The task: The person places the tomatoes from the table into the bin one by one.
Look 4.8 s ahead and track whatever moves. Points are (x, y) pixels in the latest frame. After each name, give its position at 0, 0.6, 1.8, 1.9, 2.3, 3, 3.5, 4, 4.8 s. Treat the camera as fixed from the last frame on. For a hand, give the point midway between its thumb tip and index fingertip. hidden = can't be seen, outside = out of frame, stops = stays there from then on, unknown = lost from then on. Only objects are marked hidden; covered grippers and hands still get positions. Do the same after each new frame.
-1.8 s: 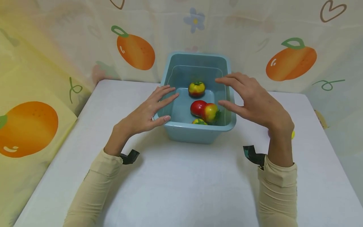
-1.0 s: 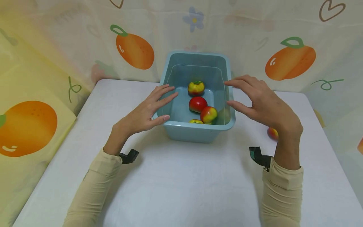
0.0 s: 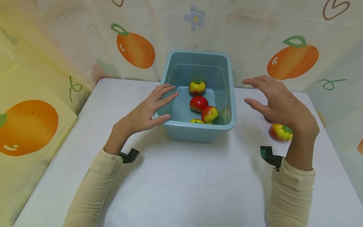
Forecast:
yellow-red tomato with green stem: hidden (274, 114) (273, 113) (273, 113) (272, 113) (272, 113) (273, 108) (276, 106) (263, 100)
right hand: (240, 93) (259, 90) (265, 112) (264, 112) (266, 113) (265, 115) (263, 110) (264, 107) (253, 104)

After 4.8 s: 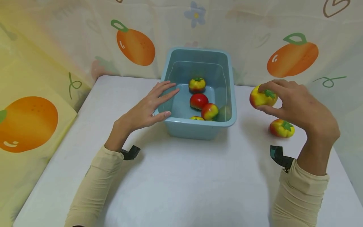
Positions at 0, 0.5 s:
yellow-red tomato with green stem: (263, 97) (234, 95)
right hand: (253, 101) (228, 100)

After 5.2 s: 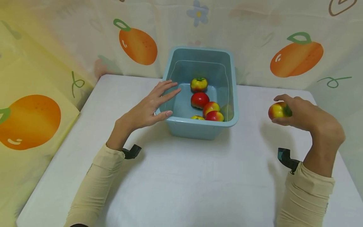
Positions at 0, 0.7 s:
yellow-red tomato with green stem: (280, 112) (263, 89)
right hand: (270, 111) (250, 87)

